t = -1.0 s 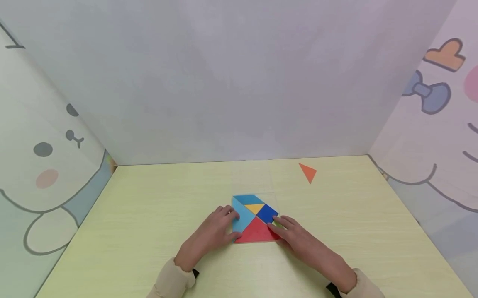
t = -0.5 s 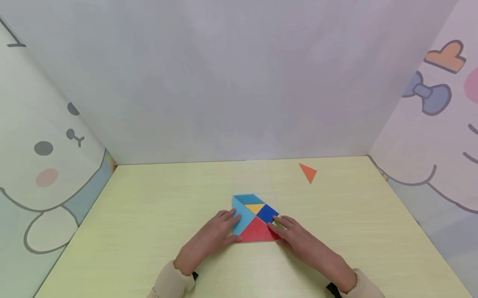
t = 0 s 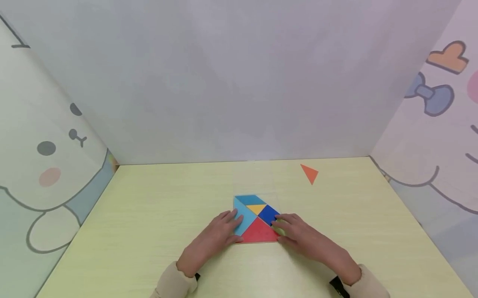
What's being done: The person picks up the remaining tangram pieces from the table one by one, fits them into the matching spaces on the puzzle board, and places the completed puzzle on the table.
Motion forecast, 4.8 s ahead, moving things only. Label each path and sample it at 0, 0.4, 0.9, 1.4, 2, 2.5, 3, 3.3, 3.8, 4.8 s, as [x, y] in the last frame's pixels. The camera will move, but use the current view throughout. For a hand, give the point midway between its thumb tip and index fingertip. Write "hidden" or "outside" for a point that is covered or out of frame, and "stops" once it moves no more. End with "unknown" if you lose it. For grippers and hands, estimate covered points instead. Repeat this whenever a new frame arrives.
right hand: [276, 236] [277, 231] [280, 225] [284, 214] [292, 203] [299, 197] [306, 189] [309, 185] [313, 181] [319, 176]

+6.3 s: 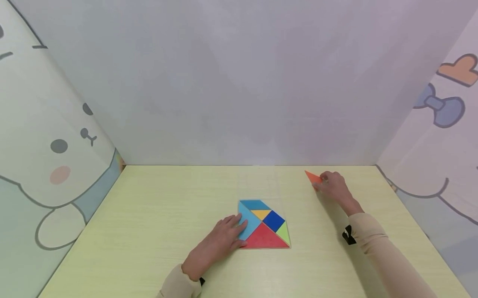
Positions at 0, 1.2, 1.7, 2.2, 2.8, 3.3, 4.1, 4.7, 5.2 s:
orange triangular tangram piece: [314, 178] [314, 178] [313, 177] [315, 178] [316, 179] [316, 182] [311, 187] [305, 189] [300, 193]
right hand: [321, 182] [321, 181] [319, 180] [318, 182] [320, 182] [321, 181] [316, 184] [311, 186] [304, 190]

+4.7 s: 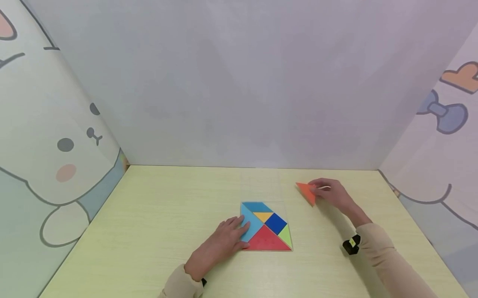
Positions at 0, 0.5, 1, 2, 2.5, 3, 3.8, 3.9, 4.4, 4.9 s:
orange triangular tangram piece: [308, 192] [302, 196] [296, 200] [285, 206] [280, 208] stops
right hand: [313, 189] [307, 193] [300, 197] [287, 203] [283, 205] [281, 205] [279, 206] stops

